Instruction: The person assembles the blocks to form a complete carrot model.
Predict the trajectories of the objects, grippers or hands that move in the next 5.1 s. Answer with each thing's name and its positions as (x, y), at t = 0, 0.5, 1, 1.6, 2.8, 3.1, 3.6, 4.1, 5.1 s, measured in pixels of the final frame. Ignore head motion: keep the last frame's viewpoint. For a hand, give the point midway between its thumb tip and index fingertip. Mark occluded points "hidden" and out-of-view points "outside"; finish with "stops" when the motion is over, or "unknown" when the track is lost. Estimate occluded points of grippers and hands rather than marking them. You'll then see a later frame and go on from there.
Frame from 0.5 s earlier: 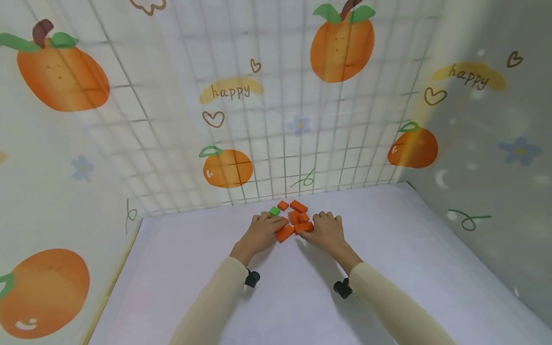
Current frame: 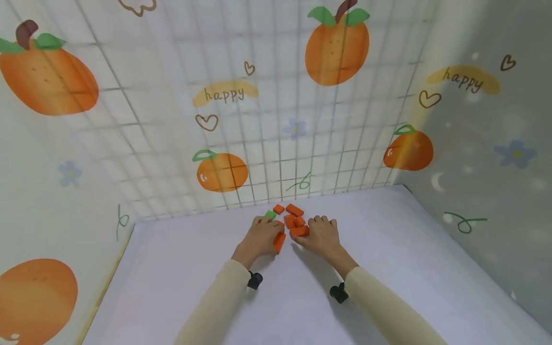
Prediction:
orange rectangular block: (279, 241) (265, 270) (261, 274) stops
orange rectangular block: (299, 231) (297, 231) (300, 230) (285, 254) (271, 272) stops
orange rectangular block: (275, 228) (275, 228) (275, 228) (275, 228) (275, 228) (275, 228) (275, 227) (275, 230) (284, 265)
left hand: (279, 242) (266, 269) (263, 272) (260, 273) stops
right hand: (300, 235) (298, 233) (302, 236) (285, 254) (270, 261) (274, 234) (273, 229) (273, 231) (282, 266)

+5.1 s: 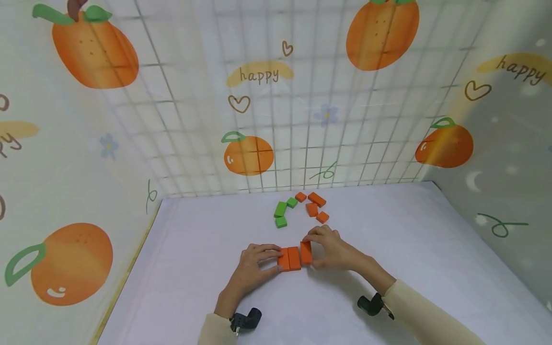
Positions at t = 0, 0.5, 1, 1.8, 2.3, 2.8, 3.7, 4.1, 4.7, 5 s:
orange square block: (323, 218) (323, 218) (322, 218) (322, 219) (321, 225) (308, 246) (293, 274) stops
right hand: (305, 253) (303, 258) (313, 230) (321, 221) (320, 228) (308, 248) (293, 275) (292, 275) (303, 229) (303, 210)

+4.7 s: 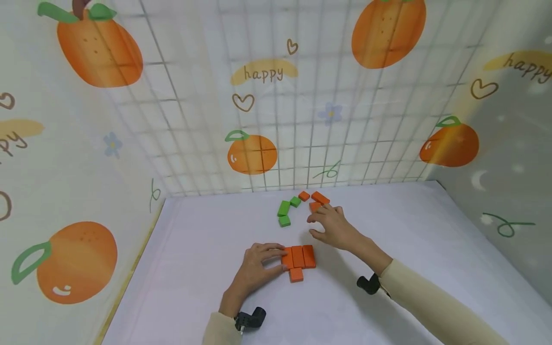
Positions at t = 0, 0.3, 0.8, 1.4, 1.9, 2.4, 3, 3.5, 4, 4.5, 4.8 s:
orange square block: (304, 196) (304, 196) (304, 196) (303, 196) (305, 194) (307, 206) (309, 245) (309, 268) (309, 272) stops
right hand: (307, 228) (307, 209) (304, 194) (301, 196) (304, 195) (307, 208) (310, 247) (308, 268) (307, 272) (307, 272) (313, 247)

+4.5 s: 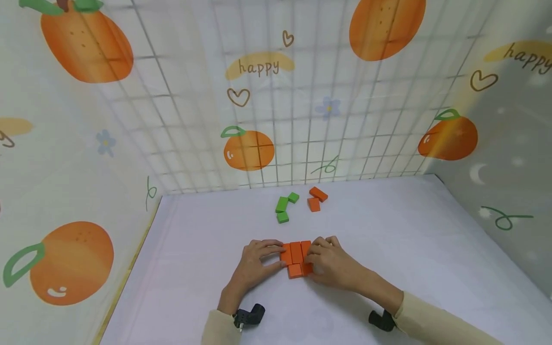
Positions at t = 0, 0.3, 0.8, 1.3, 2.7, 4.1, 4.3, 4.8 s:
orange rectangular block: (318, 194) (318, 194) (318, 194) (318, 193) (316, 202) (301, 269) (302, 274) (302, 281)
right hand: (305, 269) (311, 243) (324, 202) (322, 197) (321, 207) (309, 268) (309, 275) (309, 281)

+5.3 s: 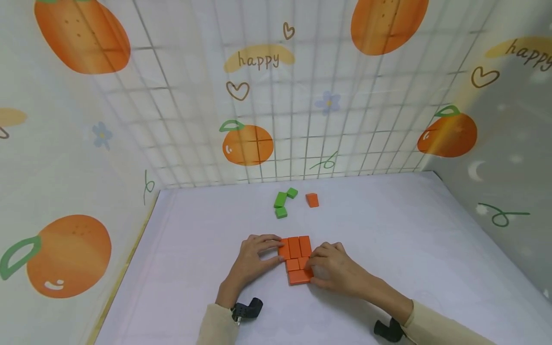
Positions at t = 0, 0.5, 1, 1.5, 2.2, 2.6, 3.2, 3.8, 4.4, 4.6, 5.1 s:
orange triangular block: (312, 200) (312, 200) (311, 200) (311, 200) (309, 201) (309, 199) (310, 205) (307, 223) (307, 252) (304, 265) (302, 286)
right hand: (307, 275) (314, 228) (313, 200) (312, 200) (307, 202) (308, 201) (309, 208) (308, 225) (307, 255) (305, 268) (302, 287)

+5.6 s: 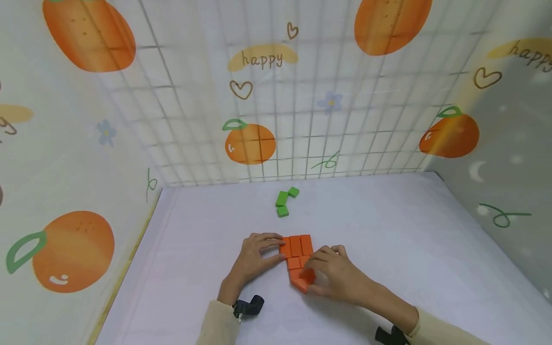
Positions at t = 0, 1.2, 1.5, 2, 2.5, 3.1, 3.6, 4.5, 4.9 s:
green rectangular block: (282, 198) (282, 200) (282, 199) (285, 195) (291, 218) (293, 229) stops
green square block: (283, 211) (283, 211) (283, 211) (283, 211) (283, 211) (283, 211) (283, 211) (279, 219) (280, 224)
right hand: (304, 278) (282, 193) (282, 194) (287, 197) (294, 220) (295, 231) (292, 219) (280, 219) (280, 223)

